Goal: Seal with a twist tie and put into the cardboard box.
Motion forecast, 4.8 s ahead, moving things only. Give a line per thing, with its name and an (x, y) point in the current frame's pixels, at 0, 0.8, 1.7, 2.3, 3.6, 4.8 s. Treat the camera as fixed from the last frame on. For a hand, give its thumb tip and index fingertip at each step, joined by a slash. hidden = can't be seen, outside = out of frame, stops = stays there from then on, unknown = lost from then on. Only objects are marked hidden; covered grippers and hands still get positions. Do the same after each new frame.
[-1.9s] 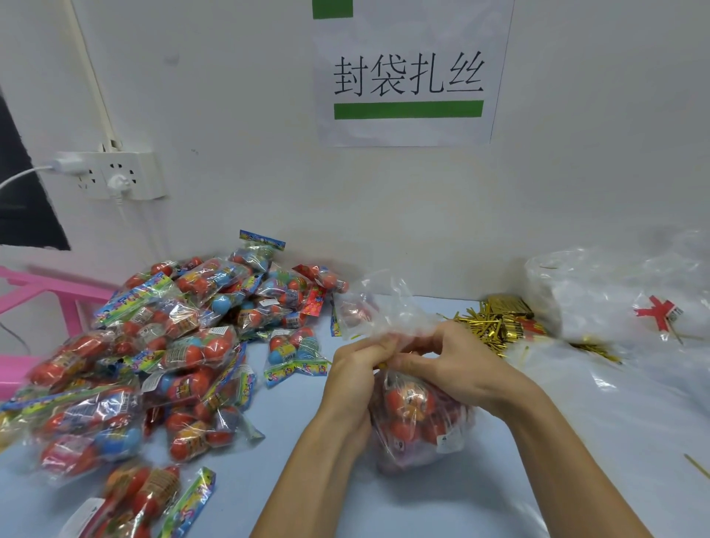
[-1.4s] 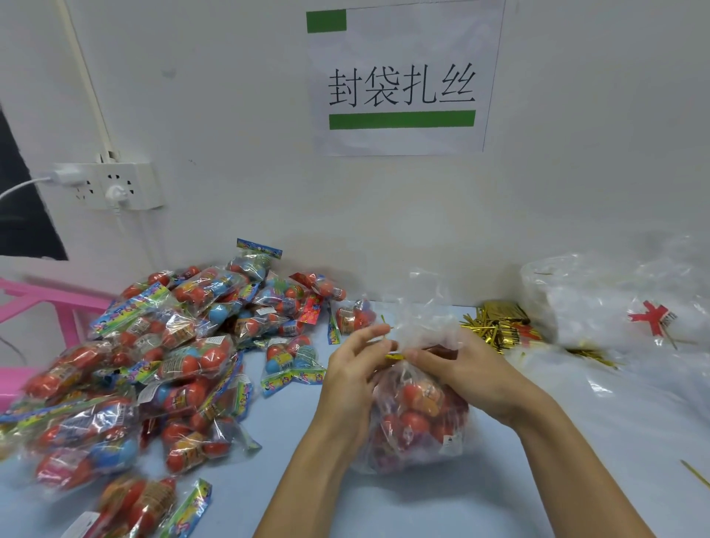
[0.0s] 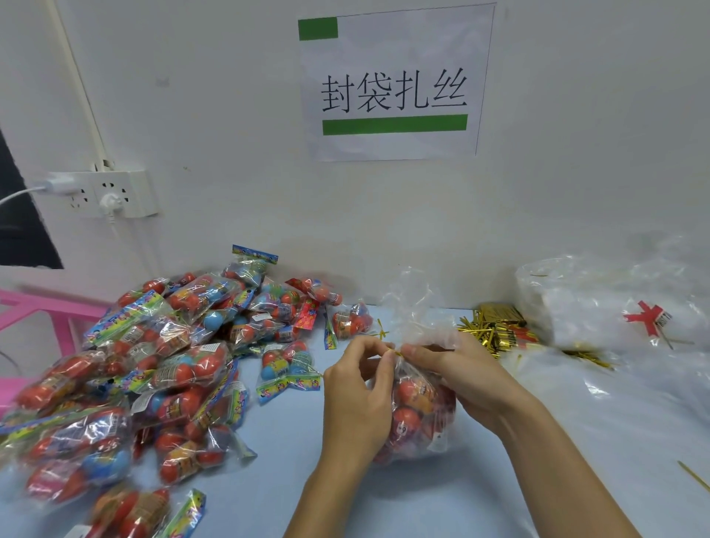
left hand: (391, 348)/(396, 355) (392, 348)/(398, 344) (390, 352)/(398, 351) (392, 366)/(405, 356) (386, 352)/(393, 362) (398, 364)/(406, 362)
right hand: (400, 350)/(394, 354) (391, 361)/(388, 365) (405, 365)/(407, 374) (408, 352)/(426, 360) (386, 345)/(403, 366) (402, 362)/(415, 376)

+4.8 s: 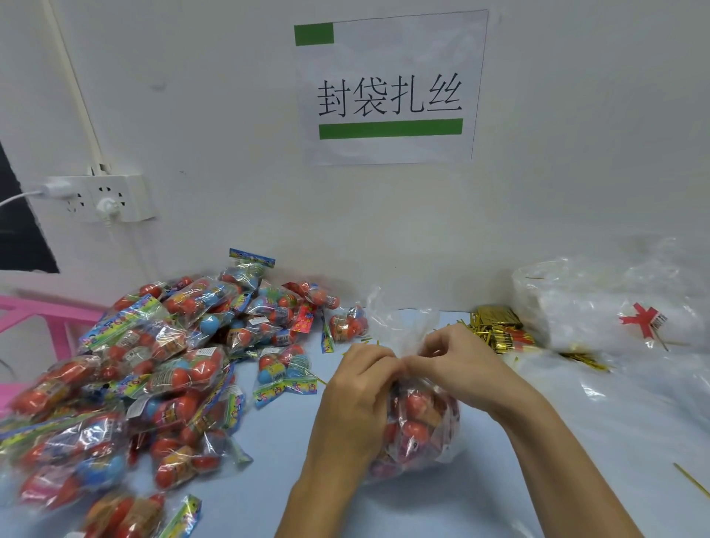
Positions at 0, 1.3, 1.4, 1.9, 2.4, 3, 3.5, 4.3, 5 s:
clear plastic bag of red toys: (416, 418) (406, 423) (409, 423) (411, 418) (411, 421) (414, 419) (412, 418) (422, 421) (489, 391)
left hand: (394, 368)/(402, 365) (372, 365)/(377, 356) (377, 369)/(373, 354) (391, 358)/(398, 359) (389, 365)/(390, 366) (393, 366)/(397, 368) (382, 364)/(383, 353) (392, 357)/(408, 372) (459, 341)/(469, 364)
right hand: (398, 365)/(411, 380) (388, 344)/(389, 366) (393, 344)/(395, 363) (396, 350)/(398, 361) (401, 354)/(394, 360) (402, 352)/(402, 366) (404, 359)/(401, 359) (410, 352)/(417, 363) (502, 380)/(514, 361)

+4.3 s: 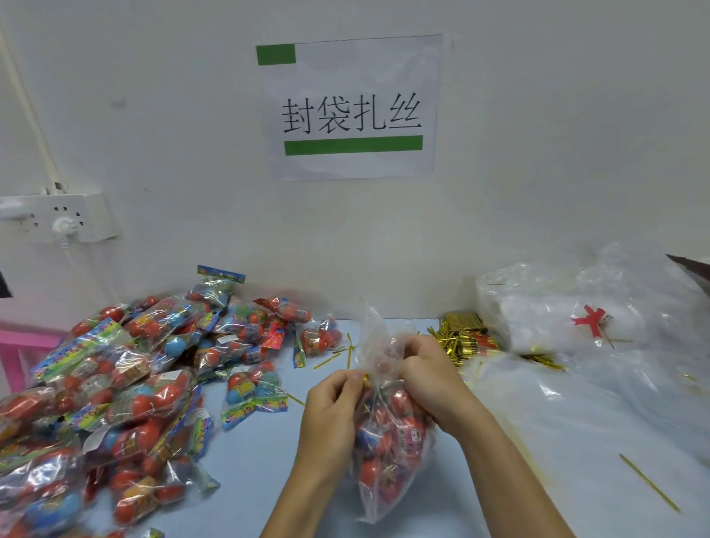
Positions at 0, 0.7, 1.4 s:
clear plastic bag of red toys: (389, 433) (450, 400) outside
left hand: (359, 370)/(375, 384) (420, 352)/(431, 374) (394, 397)/(404, 398)
right hand: (378, 364)/(384, 375) (459, 389)/(471, 369) outside

